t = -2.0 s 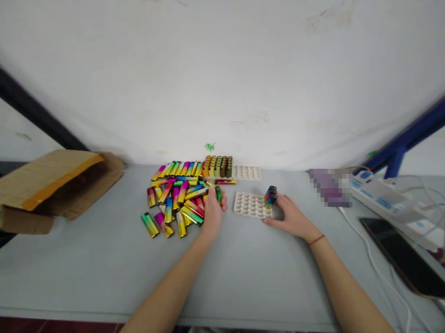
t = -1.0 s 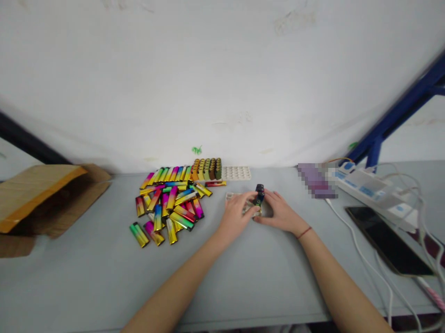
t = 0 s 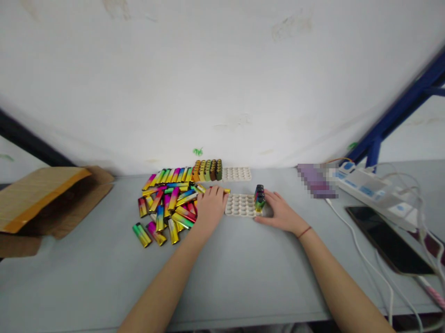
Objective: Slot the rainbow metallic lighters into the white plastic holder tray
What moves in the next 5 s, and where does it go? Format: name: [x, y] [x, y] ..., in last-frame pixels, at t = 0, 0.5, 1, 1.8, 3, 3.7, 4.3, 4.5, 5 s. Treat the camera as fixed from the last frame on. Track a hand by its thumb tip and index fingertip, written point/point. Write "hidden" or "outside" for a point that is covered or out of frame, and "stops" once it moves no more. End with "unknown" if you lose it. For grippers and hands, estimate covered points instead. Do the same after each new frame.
red and gold metallic lighter: [222, 191] [215, 187] [215, 184] [214, 188] [202, 197] [200, 197] [246, 203] [256, 211] [258, 212]
left hand: [226, 194]/[224, 194] [226, 189]/[221, 191] [223, 191]/[222, 190] [219, 184]/[218, 191] [197, 188]/[204, 203] [195, 189]/[202, 201] [247, 207]/[248, 203] [255, 212]/[258, 207] [259, 212]/[260, 206]

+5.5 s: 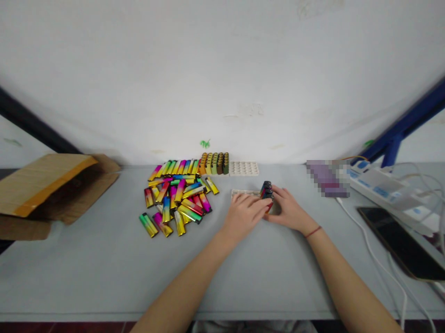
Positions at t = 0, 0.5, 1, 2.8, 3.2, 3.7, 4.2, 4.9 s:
silver and gold metallic lighter: [212, 186] [214, 186] [215, 186] hidden [203, 188] [203, 188] [224, 184] [250, 189]
left hand: [267, 209]/[271, 202] [219, 183]/[218, 175] [220, 191]/[222, 187] unknown

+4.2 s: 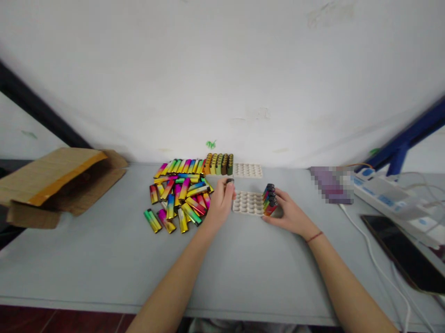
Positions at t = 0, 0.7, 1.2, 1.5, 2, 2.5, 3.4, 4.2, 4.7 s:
silver and gold metallic lighter: [228, 184] [254, 190] [257, 190] stops
blue and gold metallic lighter: [197, 191] [197, 191] [197, 191] [197, 191] [202, 189] [209, 180] [205, 186] [209, 188] [211, 186]
left hand: [231, 183]/[232, 184] [251, 190]/[254, 186] [256, 189]/[259, 183] [235, 186]/[240, 177] [205, 189]/[204, 188] [206, 174]/[210, 178] [201, 178]/[207, 190] [206, 181]/[211, 192] [206, 175]/[215, 184]

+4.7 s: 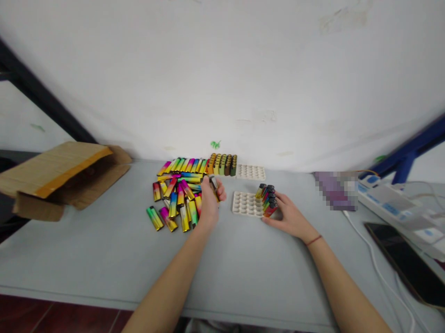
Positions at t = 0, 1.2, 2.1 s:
blue and gold metallic lighter: [214, 186] [257, 197] [260, 196]
left hand: [209, 175]/[218, 184] [256, 200]/[259, 193] [246, 198]/[252, 185]

